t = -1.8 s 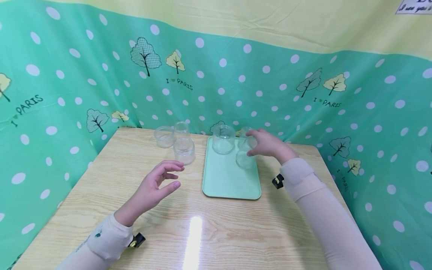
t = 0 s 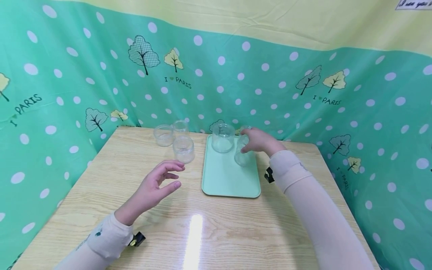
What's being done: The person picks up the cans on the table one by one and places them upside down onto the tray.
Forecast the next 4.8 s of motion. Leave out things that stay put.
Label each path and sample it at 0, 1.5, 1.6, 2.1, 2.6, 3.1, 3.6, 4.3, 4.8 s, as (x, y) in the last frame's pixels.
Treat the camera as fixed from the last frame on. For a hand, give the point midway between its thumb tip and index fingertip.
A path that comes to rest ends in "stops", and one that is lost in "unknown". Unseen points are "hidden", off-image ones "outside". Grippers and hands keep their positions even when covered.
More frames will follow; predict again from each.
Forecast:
left hand: (177, 178) (179, 178) (179, 178) (179, 178) (181, 182) (185, 186) (188, 186) (190, 175) (190, 160)
right hand: (239, 142) (238, 134) (237, 133) (242, 132) (248, 151) (246, 168) (242, 172) stops

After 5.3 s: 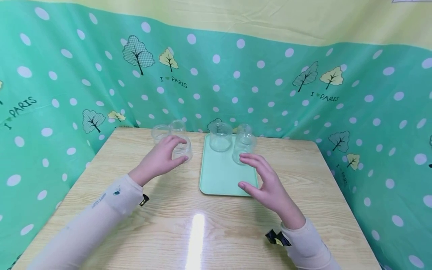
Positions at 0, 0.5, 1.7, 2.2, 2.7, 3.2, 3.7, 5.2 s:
wide clear plastic jar: (182, 149) (182, 149) (182, 149) (182, 149) (180, 152) (180, 151) (180, 151) (207, 170)
left hand: (184, 151) (183, 146) (186, 144) (187, 145) (184, 146) (177, 145) (175, 146) (193, 168)

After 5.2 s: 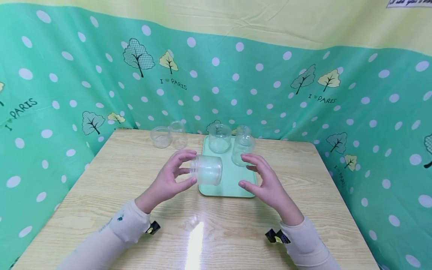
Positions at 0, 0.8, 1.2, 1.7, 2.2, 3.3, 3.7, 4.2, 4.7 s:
wide clear plastic jar: (207, 170) (211, 173) (214, 177) (216, 180) (217, 181) (216, 182) (215, 181) (219, 172) (220, 162)
left hand: (192, 169) (196, 173) (199, 177) (201, 179) (202, 181) (200, 184) (196, 183) (188, 183) (179, 182)
right hand: (238, 172) (236, 174) (231, 178) (228, 181) (226, 183) (224, 184) (225, 181) (225, 172) (219, 161)

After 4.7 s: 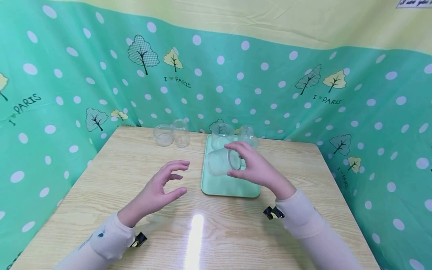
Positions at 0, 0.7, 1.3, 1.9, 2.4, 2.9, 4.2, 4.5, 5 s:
wide clear plastic jar: (223, 161) (221, 154) stops
left hand: (183, 181) (178, 180) (177, 182) (181, 184) (180, 185) (181, 187) stops
right hand: (223, 160) (217, 151) (214, 148) (212, 147) (211, 149) (211, 150) stops

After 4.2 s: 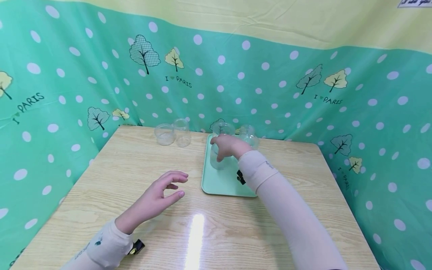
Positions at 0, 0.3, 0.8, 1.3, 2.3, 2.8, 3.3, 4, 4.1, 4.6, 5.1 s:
left hand: (182, 188) (182, 189) (181, 189) (182, 189) (180, 189) (180, 187) (181, 187) (185, 187) (186, 186) (189, 183) (191, 172)
right hand: (211, 152) (211, 152) (211, 152) (210, 152) (210, 142) (217, 149) (230, 160) (235, 168) (236, 169) (240, 168) (241, 169)

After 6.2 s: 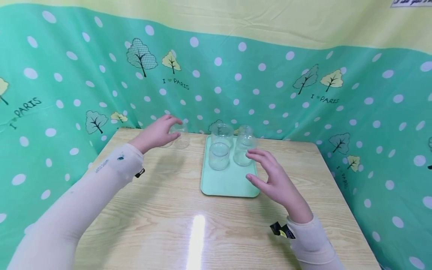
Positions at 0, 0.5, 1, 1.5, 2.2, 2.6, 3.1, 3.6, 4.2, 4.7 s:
left hand: (178, 129) (180, 124) (180, 127) (182, 125) (183, 127) (182, 127) (177, 125) (170, 124) (160, 125) (161, 130)

